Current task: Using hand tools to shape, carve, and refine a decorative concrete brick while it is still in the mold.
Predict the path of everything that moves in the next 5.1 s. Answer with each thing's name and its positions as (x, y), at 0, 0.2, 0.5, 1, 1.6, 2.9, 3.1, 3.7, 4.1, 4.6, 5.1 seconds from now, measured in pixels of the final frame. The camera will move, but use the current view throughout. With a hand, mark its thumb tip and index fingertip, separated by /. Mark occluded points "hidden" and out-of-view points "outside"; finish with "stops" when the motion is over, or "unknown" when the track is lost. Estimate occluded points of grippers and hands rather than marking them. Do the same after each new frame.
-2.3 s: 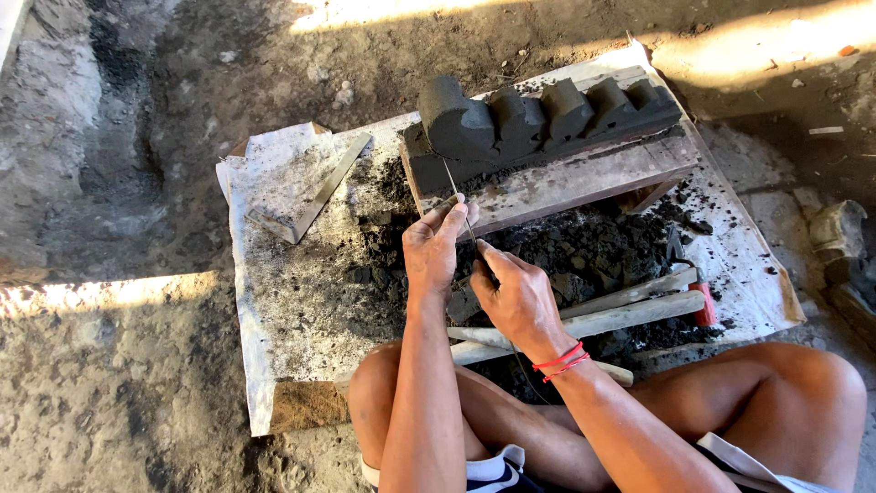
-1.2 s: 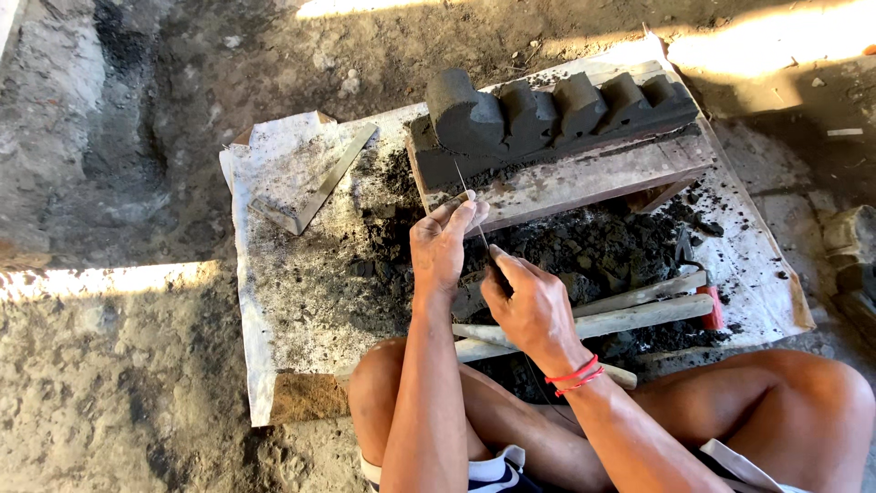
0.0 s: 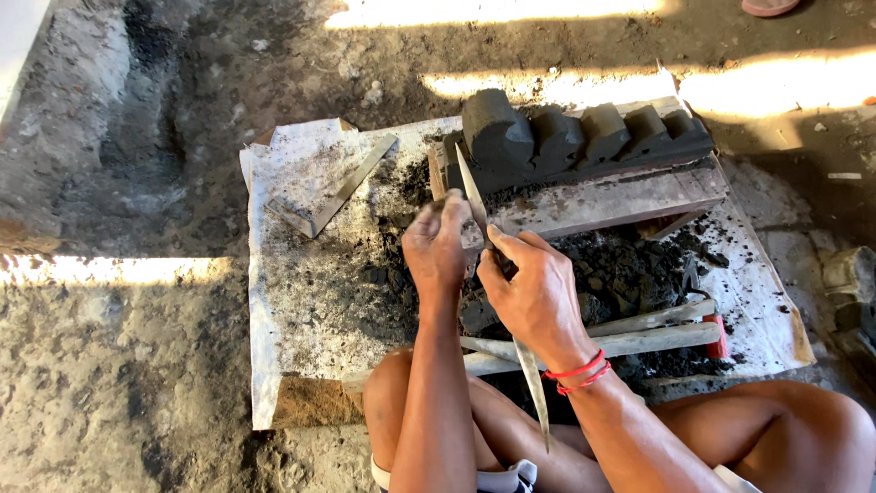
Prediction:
long double-ended metal carving knife: (509, 281) (508, 280) (503, 270) (483, 256) (483, 261) (497, 266) (493, 261) (486, 263) (481, 271) (481, 263) (467, 266)
left hand: (461, 197)/(477, 203) (433, 167)/(430, 159) (443, 153)/(431, 151) (437, 154)/(431, 149) (457, 199)/(461, 206) (465, 196)/(467, 212) (473, 198)/(473, 208) (468, 196)/(468, 211) (455, 206)/(460, 219) (470, 204)/(473, 215) (458, 215)/(463, 226)
right hand: (493, 252)/(489, 228) (493, 245)/(491, 226) (490, 241)/(487, 222) (470, 231)/(468, 211) (467, 240)/(467, 230) (476, 238)/(476, 225) (476, 232)/(479, 215) (470, 239)/(471, 230) (466, 252)/(465, 247) (469, 243)/(472, 229) (464, 260)/(459, 248)

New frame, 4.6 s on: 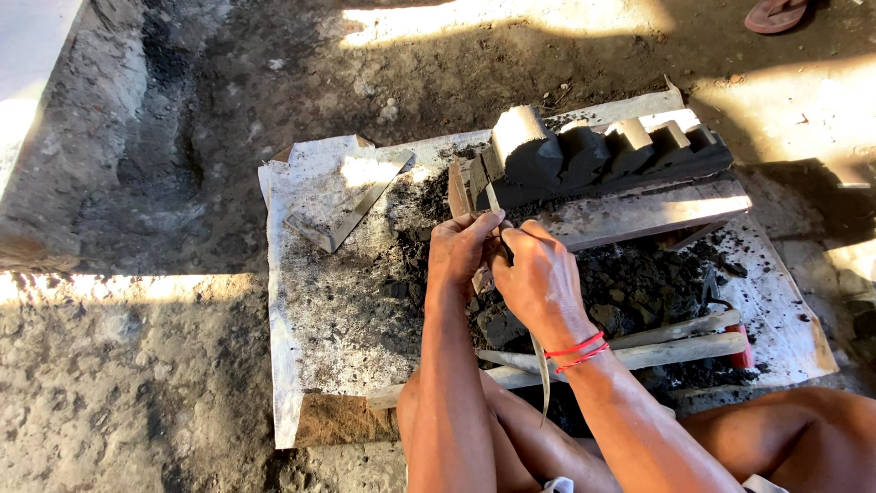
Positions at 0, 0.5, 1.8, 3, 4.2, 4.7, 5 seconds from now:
long double-ended metal carving knife: (516, 275) (502, 279) (531, 314) (588, 362) (546, 313) stops
left hand: (505, 217)/(506, 228) (493, 228)/(495, 239) (459, 228)/(450, 224) (524, 240)/(531, 254) (542, 237)/(536, 243) (544, 234)/(537, 239) (550, 236)/(541, 241)
right hand: (504, 255)/(505, 241) (499, 273)/(493, 261) (517, 314)/(514, 303) (569, 350)/(568, 321) (548, 295)/(539, 280) (544, 291)/(536, 276) (544, 289)/(537, 274)

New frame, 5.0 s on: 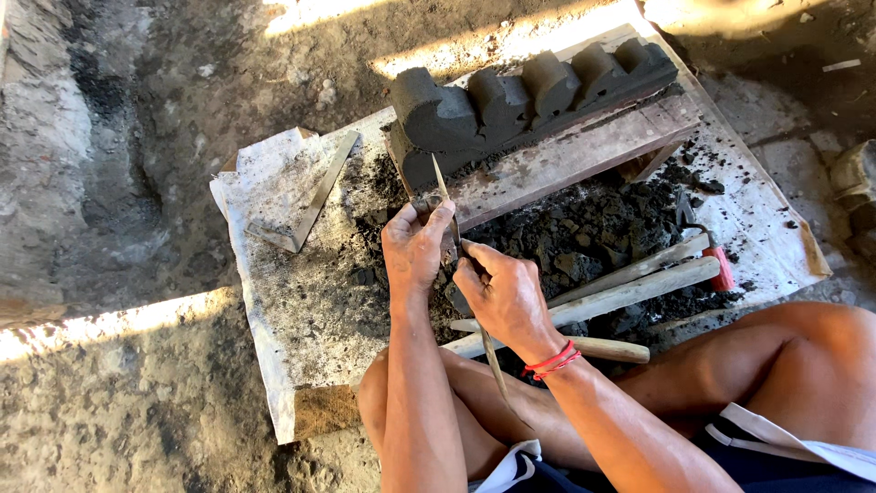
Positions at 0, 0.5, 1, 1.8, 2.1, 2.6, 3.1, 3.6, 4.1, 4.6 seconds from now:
long double-ended metal carving knife: (469, 279) (467, 272) (467, 266) (462, 262) (464, 259) (561, 299) (541, 242) (532, 235) stops
left hand: (458, 203)/(454, 210) (455, 201)/(450, 204) (450, 201)/(445, 199) (439, 200)/(432, 201) (442, 204)/(427, 207) (462, 198)/(469, 207) (462, 187)/(467, 184) (458, 185)/(459, 175) stops
right hand: (467, 258)/(463, 243) (462, 254)/(457, 237) (453, 256)/(452, 236) (453, 256)/(455, 235) (458, 258)/(462, 260) (529, 282)/(526, 266) (515, 242)/(512, 224) (511, 231)/(497, 209) (505, 225)/(498, 203) (499, 229)/(498, 209)

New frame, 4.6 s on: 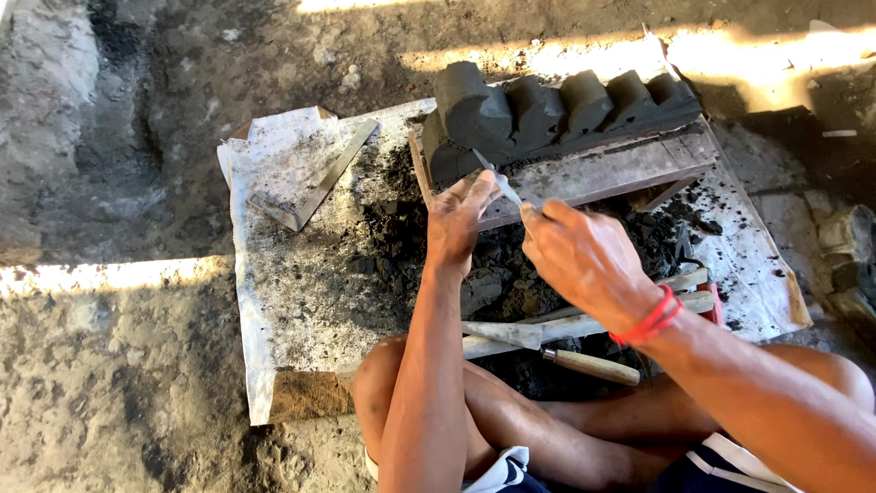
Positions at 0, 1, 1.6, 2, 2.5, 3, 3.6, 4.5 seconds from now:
long double-ended metal carving knife: (554, 240) (549, 261) (538, 249) (531, 246) (545, 276) (526, 273) (515, 262) (516, 264)
left hand: (495, 175)/(497, 167) (511, 178)/(505, 172) (503, 174)/(500, 168) (499, 175)/(496, 170) (494, 186)/(490, 189) (492, 187)/(481, 180) stops
right hand: (530, 231)/(529, 213) (535, 238)/(527, 227) (524, 230)/(518, 219) (519, 228)/(512, 219) (529, 261)/(519, 250) (507, 253)/(504, 237) (500, 245)/(499, 226) (494, 247)/(495, 228)

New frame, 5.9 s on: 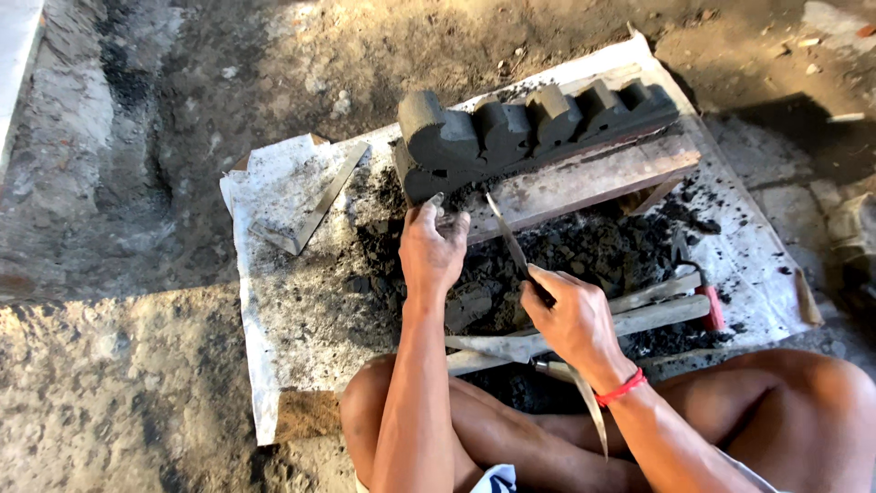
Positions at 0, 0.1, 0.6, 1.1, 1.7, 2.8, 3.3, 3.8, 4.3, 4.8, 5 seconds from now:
long double-ended metal carving knife: (546, 299) (540, 290) (566, 308) (580, 312) (576, 289) (553, 263) (552, 261) (555, 258) (558, 253) (565, 255) (566, 253)
left hand: (461, 212)/(445, 210) (464, 214)/(446, 204) (464, 222)/(451, 217) (482, 208)/(487, 217) (471, 208)/(483, 201) (467, 201)/(476, 193) (468, 194)/(477, 184) (472, 189)/(482, 185) (478, 185)/(487, 183) (486, 186)/(490, 180) (489, 184)/(492, 178)
right hand: (528, 277)/(527, 263) (525, 277)/(523, 261) (539, 290)/(536, 279) (553, 298)/(547, 278) (530, 267)/(520, 249) (506, 233)/(504, 231) (510, 224)/(509, 226) (512, 223)/(509, 221) (517, 223)/(513, 220) stops

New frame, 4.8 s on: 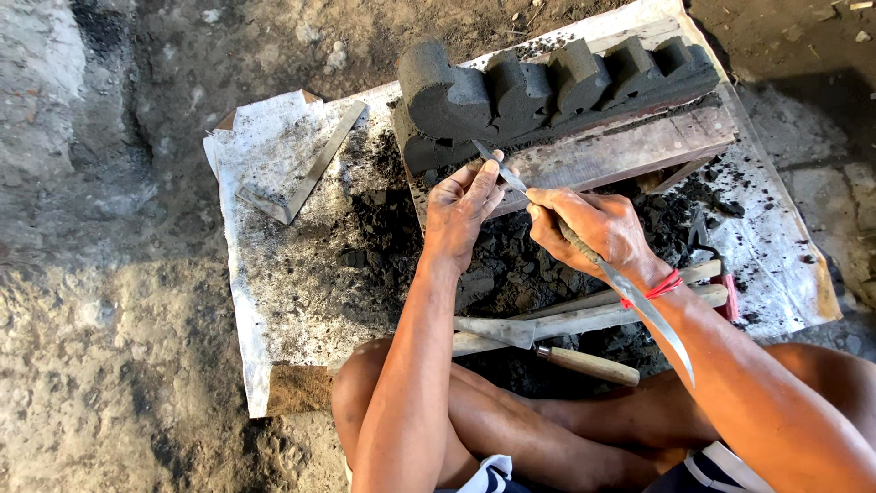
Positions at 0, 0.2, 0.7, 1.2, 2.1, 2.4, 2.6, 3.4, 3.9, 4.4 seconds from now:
long double-ended metal carving knife: (582, 246) (583, 245) (586, 244) (584, 244) (585, 245) (585, 248) (582, 246) (586, 253) (621, 294) (601, 266)
left hand: (497, 163)/(500, 155) (500, 161)/(503, 154) (510, 154)/(512, 155) (511, 157)/(510, 157) (529, 171)/(529, 180) (520, 173)/(518, 176) (520, 172)/(517, 174) (523, 174)/(519, 176) (513, 174)/(505, 176) (522, 173)/(519, 164)
right hand: (535, 208)/(531, 202) (537, 206)/(533, 201) (540, 205)/(538, 199) (545, 203)/(540, 198) (550, 207)/(545, 200) (552, 206)/(548, 199) (553, 204)/(547, 200) (597, 217)/(591, 214) (587, 253)/(581, 243) (568, 221)/(560, 212)

